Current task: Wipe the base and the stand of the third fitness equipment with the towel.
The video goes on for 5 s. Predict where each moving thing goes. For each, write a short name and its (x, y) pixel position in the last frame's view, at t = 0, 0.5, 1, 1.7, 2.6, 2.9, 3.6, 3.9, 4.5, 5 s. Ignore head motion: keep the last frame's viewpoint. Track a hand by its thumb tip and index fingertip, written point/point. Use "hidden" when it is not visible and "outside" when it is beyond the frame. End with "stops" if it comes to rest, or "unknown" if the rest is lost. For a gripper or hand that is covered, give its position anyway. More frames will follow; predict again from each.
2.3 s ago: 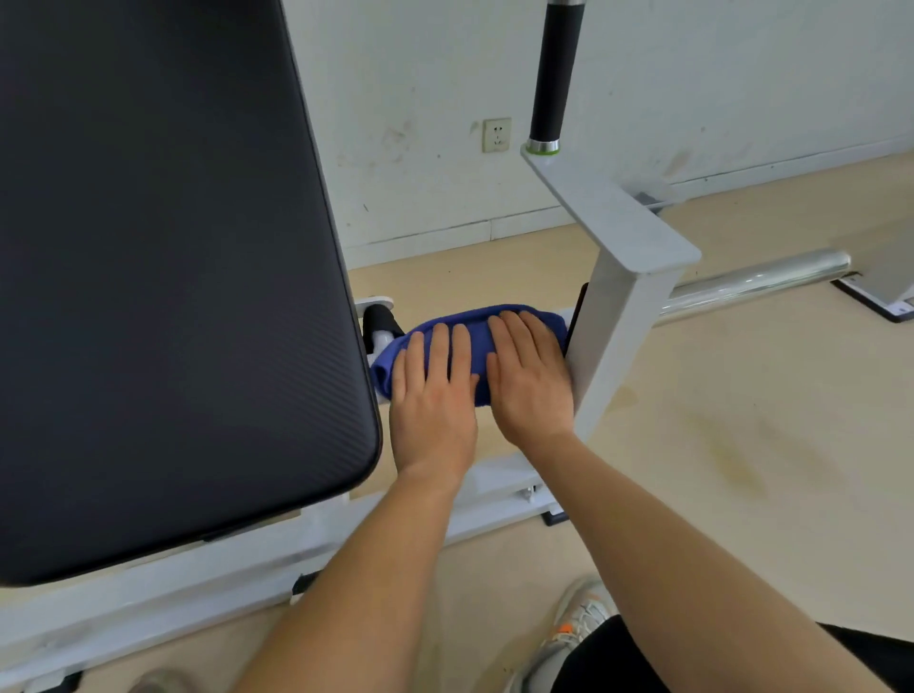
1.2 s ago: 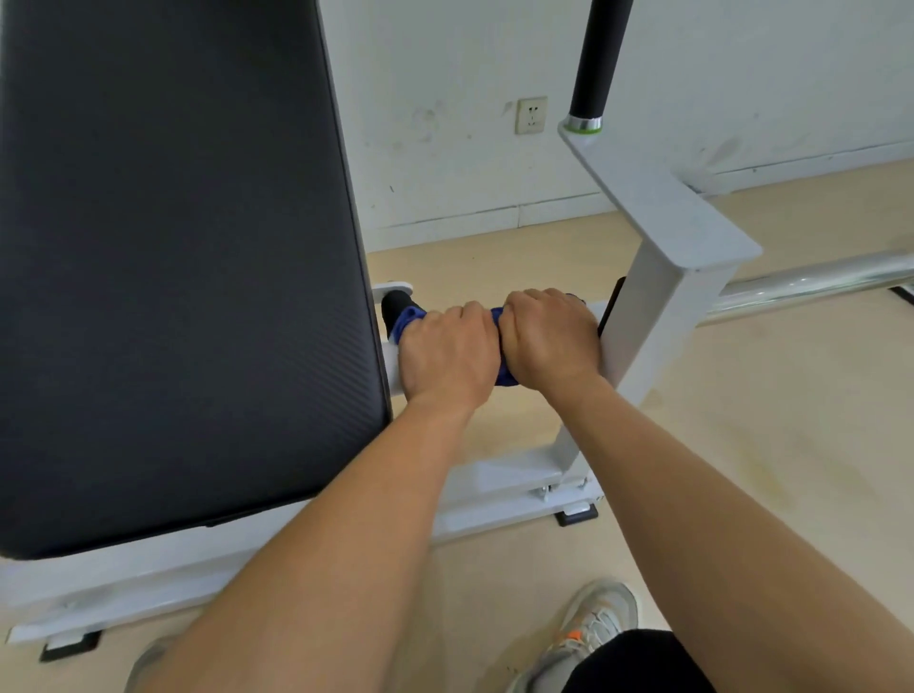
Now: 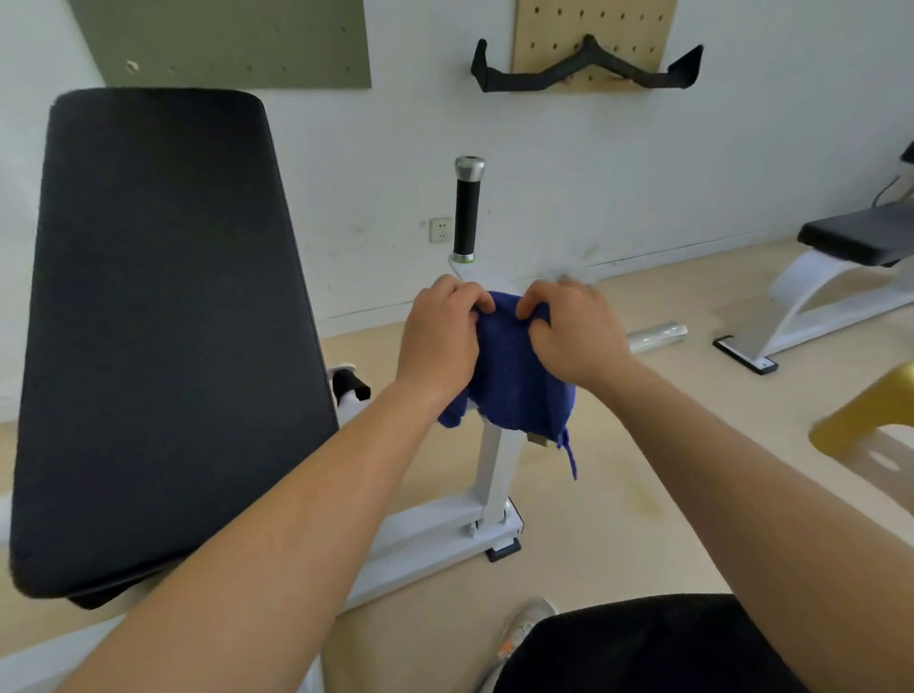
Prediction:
blue towel: (508, 369) (532, 345) (485, 300) (527, 343) (523, 341) (522, 342) (524, 357) (532, 366) (524, 386) (493, 420)
left hand: (464, 307)/(487, 309) (510, 315)/(489, 290) (463, 270)/(448, 268) (498, 312)/(486, 321) (499, 310)/(491, 314) (525, 370)/(517, 333) (515, 374)/(498, 337) (515, 352)/(504, 327) (511, 373)/(490, 339) (504, 427)/(490, 407)
right hand: (548, 318)/(518, 312) (547, 320)/(553, 345) (493, 272)/(491, 283) (522, 302)/(527, 324) (520, 304)/(519, 317) (547, 356)/(532, 349) (554, 362)/(535, 366) (554, 344)/(530, 357) (540, 368)/(530, 387) (523, 426)/(519, 440)

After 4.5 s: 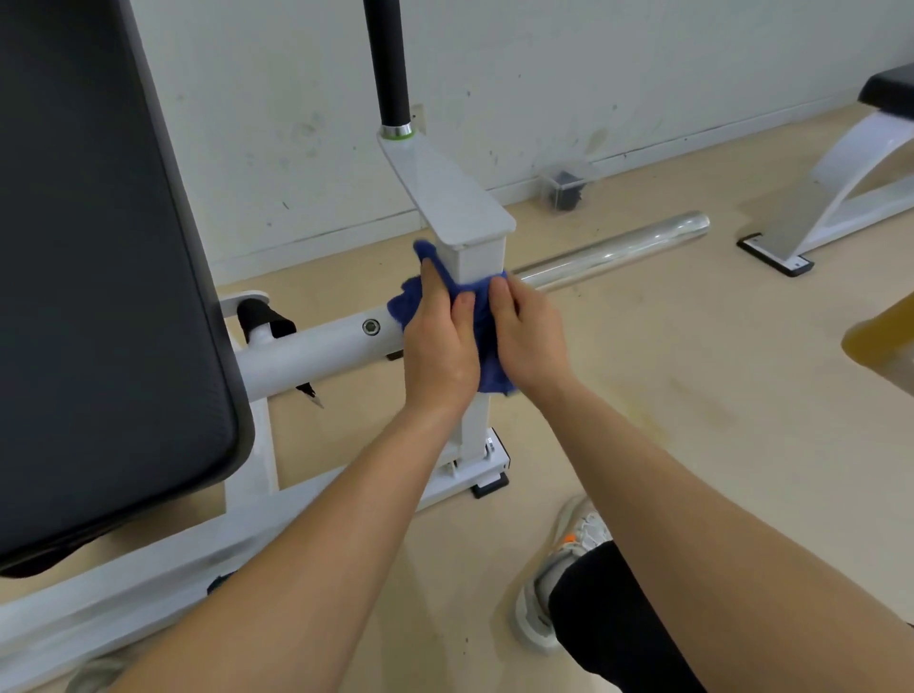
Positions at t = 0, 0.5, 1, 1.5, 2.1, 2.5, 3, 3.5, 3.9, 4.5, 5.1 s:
blue towel: (478, 307) (449, 354) (475, 372) (470, 441) (473, 383) (469, 451) (439, 457) (467, 530) (466, 461) (458, 461) (352, 512)
left hand: (459, 291)/(430, 245) (463, 362)/(447, 337) (458, 359)/(446, 340) (463, 426)/(449, 400) (458, 365)/(431, 334) (463, 434)/(449, 409) (443, 480)/(446, 471) (469, 492)/(478, 503) (403, 502)/(400, 519) (381, 527)/(389, 537) (253, 584)/(264, 598)
right hand: (499, 281)/(484, 308) (488, 358)/(481, 378) (492, 343)/(487, 367) (488, 424)/(472, 428) (493, 354)/(482, 369) (484, 432)/(476, 436) (475, 475)/(457, 471) (480, 505)/(470, 484) (469, 460)/(491, 450) (469, 462)/(486, 446) (361, 500)/(373, 502)

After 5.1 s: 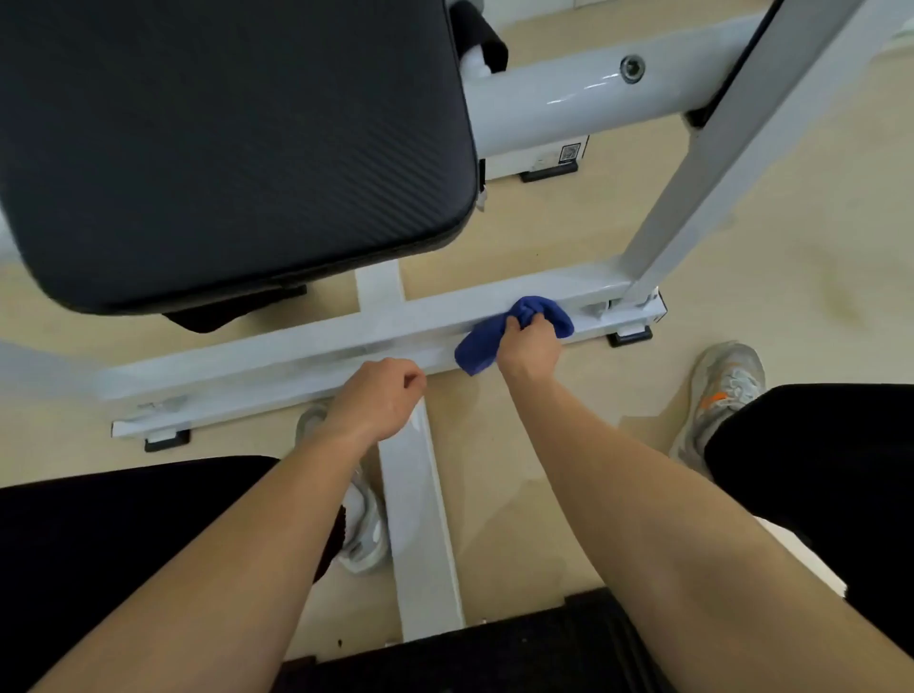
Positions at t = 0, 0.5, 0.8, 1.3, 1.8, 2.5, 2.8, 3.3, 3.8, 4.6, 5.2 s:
blue towel: (503, 330) (510, 316) (548, 314) (467, 335) (514, 322) (573, 310) (507, 327) (382, 352) (370, 345) (348, 362) (358, 357)
left hand: (418, 376)/(424, 391) (499, 349)/(480, 352) (524, 328)/(530, 338) (456, 346)/(461, 354) (488, 333)/(497, 337) (562, 317)/(563, 319) (493, 328)/(488, 324) (367, 363)/(349, 359) (352, 349)/(334, 346) (319, 362)/(316, 373) (331, 353)/(323, 367)
right hand: (517, 319)/(523, 325) (515, 316)/(528, 319) (562, 312)/(569, 320) (479, 334)/(479, 329) (540, 306)/(538, 321) (583, 307)/(579, 316) (520, 321)/(515, 332) (406, 341)/(408, 356) (393, 354)/(391, 329) (367, 386)/(362, 349) (370, 378)/(370, 361)

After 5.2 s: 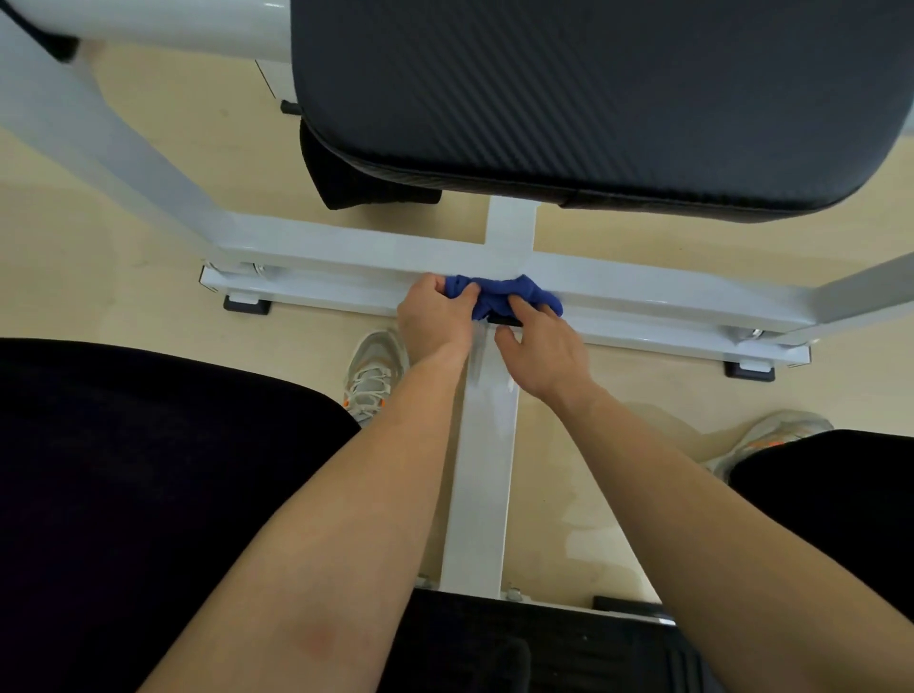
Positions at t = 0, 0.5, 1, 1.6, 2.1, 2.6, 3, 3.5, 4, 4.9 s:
blue towel: (498, 297) (416, 285) (425, 285) (356, 283) (252, 270) (348, 324) (391, 350) (380, 351) (356, 349) (347, 298)
left hand: (471, 282)/(458, 294) (394, 274)/(373, 278) (415, 280)/(396, 279) (338, 272)/(327, 279) (242, 264)/(228, 266) (341, 299)/(326, 302) (353, 320)/(341, 337) (359, 326)/(377, 315) (307, 318)/(298, 323) (337, 319)/(317, 281)
right hand: (505, 323)/(505, 305) (440, 321)/(430, 283) (441, 282)/(431, 308) (382, 281)/(375, 305) (283, 290)/(265, 296) (365, 327)/(374, 330) (419, 307)/(420, 311) (390, 304)/(352, 308) (414, 330)/(422, 342) (377, 337)/(380, 290)

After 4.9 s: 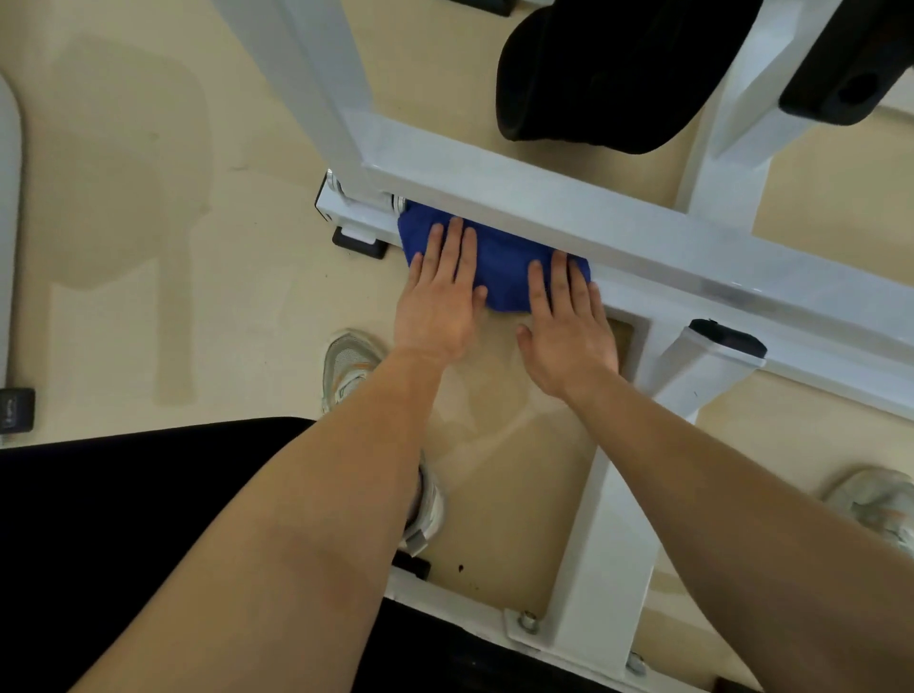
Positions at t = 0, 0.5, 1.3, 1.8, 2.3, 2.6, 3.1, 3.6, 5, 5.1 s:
blue towel: (496, 261) (557, 280) (561, 285) (584, 290) (533, 279) (628, 338) outside (784, 356) stops
left hand: (477, 285)/(461, 232) (528, 306)/(536, 256) (521, 302)/(542, 256) (539, 302)/(565, 262) (477, 309)/(503, 277) (546, 377)/(582, 341) (826, 455)/(871, 440) (733, 374)/(732, 334) (746, 376)/(751, 316) (748, 377)/(758, 318)
right hand: (523, 319)/(543, 259) (564, 347)/(608, 277) (589, 339)/(613, 279) (583, 351)/(634, 298) (581, 325)/(569, 278) (682, 403)/(657, 348) outside (814, 402)/(811, 350) (805, 406)/(828, 344) (803, 409)/(820, 346)

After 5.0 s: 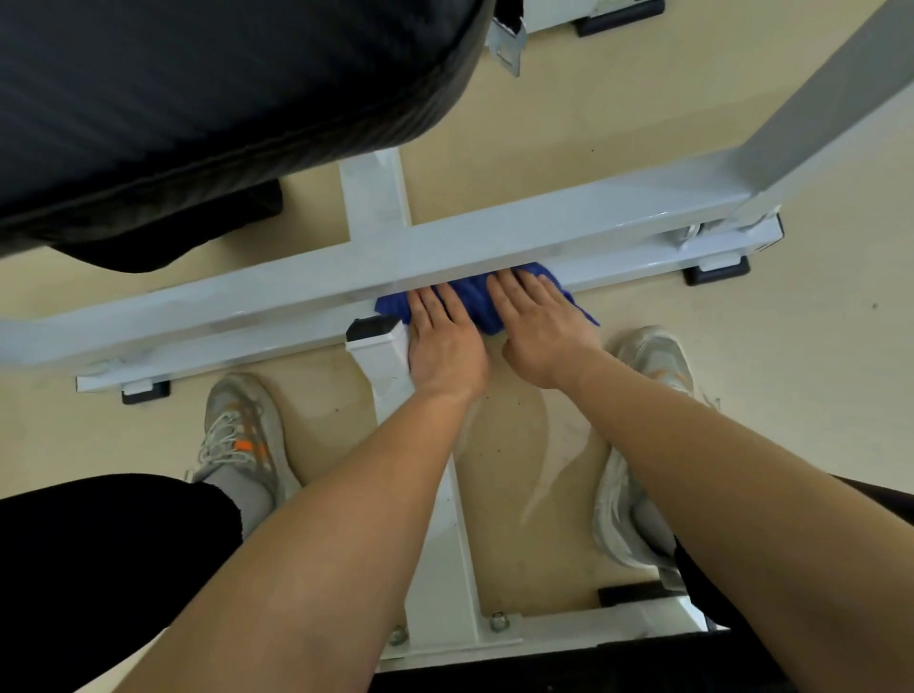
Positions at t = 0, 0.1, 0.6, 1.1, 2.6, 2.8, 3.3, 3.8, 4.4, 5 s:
blue towel: (474, 300) (476, 304) (557, 280) (539, 285) (697, 260) (711, 257) (617, 274) (454, 311) (428, 346) (430, 494)
left hand: (464, 330)/(433, 283) (468, 329)/(442, 281) (500, 323)/(518, 267) (505, 317)/(522, 286) (554, 321)/(561, 321) (554, 335)/(561, 334) (506, 342)/(518, 338) (402, 386)/(415, 388) (330, 447)/(345, 441) (413, 485)/(411, 449)
right hand: (510, 330)/(498, 271) (511, 333)/(494, 275) (592, 314)/(604, 247) (561, 324)/(563, 263) (714, 254)/(748, 240) (743, 257)/(780, 233) (619, 274)/(668, 261) (444, 326)/(479, 306) (434, 356)/(428, 353) (422, 509)/(427, 443)

